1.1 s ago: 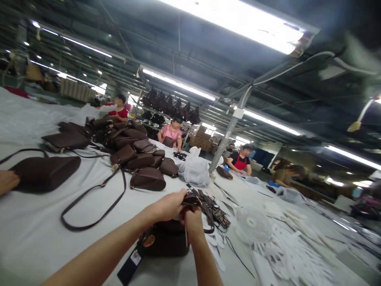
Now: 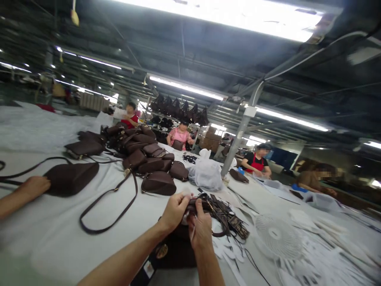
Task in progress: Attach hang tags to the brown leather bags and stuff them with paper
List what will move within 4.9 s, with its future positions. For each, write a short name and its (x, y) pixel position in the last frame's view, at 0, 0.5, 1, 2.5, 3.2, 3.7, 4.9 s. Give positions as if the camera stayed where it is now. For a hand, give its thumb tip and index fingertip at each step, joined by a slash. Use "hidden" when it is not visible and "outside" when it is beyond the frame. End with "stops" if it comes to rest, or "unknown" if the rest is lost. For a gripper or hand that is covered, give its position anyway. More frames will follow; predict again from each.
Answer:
brown leather bag with hang tag: (176, 248) (181, 250) (183, 248) (187, 243) (183, 242) (190, 243) (195, 231)
white paper strip: (193, 231) (196, 223) (200, 214) (200, 203) (199, 185) (204, 198) (201, 205)
left hand: (190, 196)/(192, 195) (195, 204)/(194, 214) (193, 203)/(196, 208) (190, 210)/(193, 213) (199, 213)/(195, 210) (194, 227)/(195, 228) (191, 233)/(194, 232)
right hand: (198, 198)/(194, 206) (195, 217)/(197, 219) (200, 209)/(199, 217) (202, 193)/(202, 200) (200, 188)/(201, 180) (201, 211)/(201, 185) (200, 214)/(200, 218)

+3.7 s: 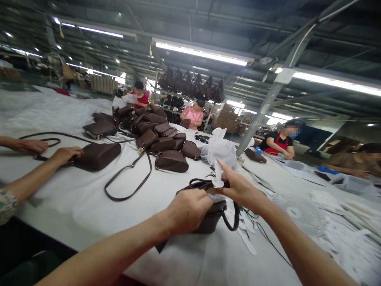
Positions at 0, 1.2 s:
brown leather bag with hang tag: (202, 214) (207, 204)
right hand: (215, 187)/(215, 162) (213, 190)/(213, 193)

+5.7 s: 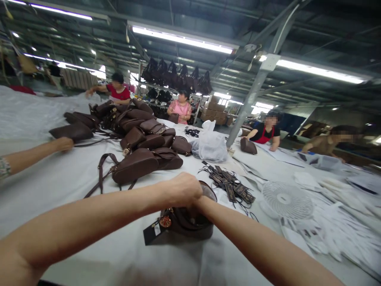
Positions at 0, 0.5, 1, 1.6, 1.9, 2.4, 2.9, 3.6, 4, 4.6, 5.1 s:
brown leather bag with hang tag: (192, 218) (199, 221) (204, 225) (199, 220) (200, 223) (198, 231) (194, 233) (191, 245) (194, 248) (211, 249) (219, 238)
left hand: (185, 199)/(185, 203) (197, 209)/(195, 213) (214, 202)/(218, 203) (195, 184)/(197, 187) (196, 187)/(201, 184) (215, 230)/(224, 229) (214, 227)/(212, 227) (201, 212)/(202, 215) (197, 204)/(196, 207) (194, 204)/(193, 207) (196, 235)/(203, 222)

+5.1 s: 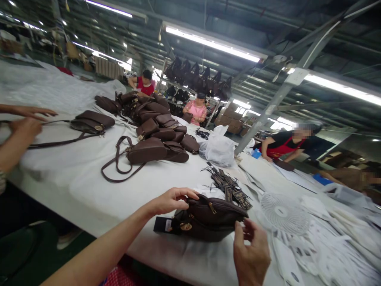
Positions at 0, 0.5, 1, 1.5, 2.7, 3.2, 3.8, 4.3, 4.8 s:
brown leather bag with hang tag: (208, 219) (203, 217) (205, 222) (205, 224) (210, 222) (210, 225) (213, 225) (215, 224) (211, 224)
left hand: (189, 210)/(197, 202) (193, 214)/(202, 211) (203, 221)/(206, 228) (197, 217)/(209, 214) (204, 223)/(216, 209) (207, 226)/(219, 211) (207, 223)/(220, 218) (207, 222)/(214, 224) (209, 222)/(217, 223)
right hand: (235, 221)/(241, 216) (205, 225)/(203, 216) (203, 236)/(198, 226) (199, 225)/(195, 223) (217, 230)/(215, 221) (224, 215)/(227, 211) (227, 222)/(232, 222) (221, 218)/(222, 215) (227, 219)/(219, 216)

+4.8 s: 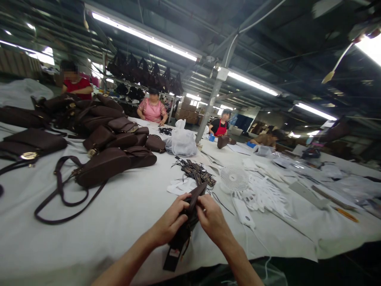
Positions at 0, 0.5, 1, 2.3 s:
brown leather bag with hang tag: (188, 216) (187, 216) (185, 215) (177, 218)
left hand: (186, 216)/(192, 213) (184, 217)/(188, 217) (184, 215)/(189, 198) (176, 218)/(179, 203)
right hand: (199, 205)/(193, 205) (195, 200)/(197, 211) (191, 205)/(194, 215) (183, 206)/(180, 194)

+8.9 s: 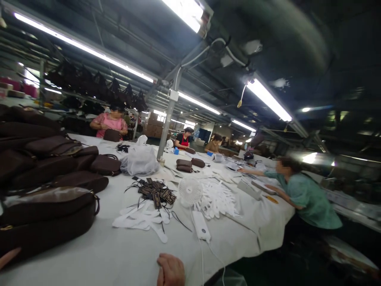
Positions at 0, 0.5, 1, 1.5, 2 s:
brown leather bag with long strap: hidden (57, 229) (93, 267) (77, 282) (83, 277)

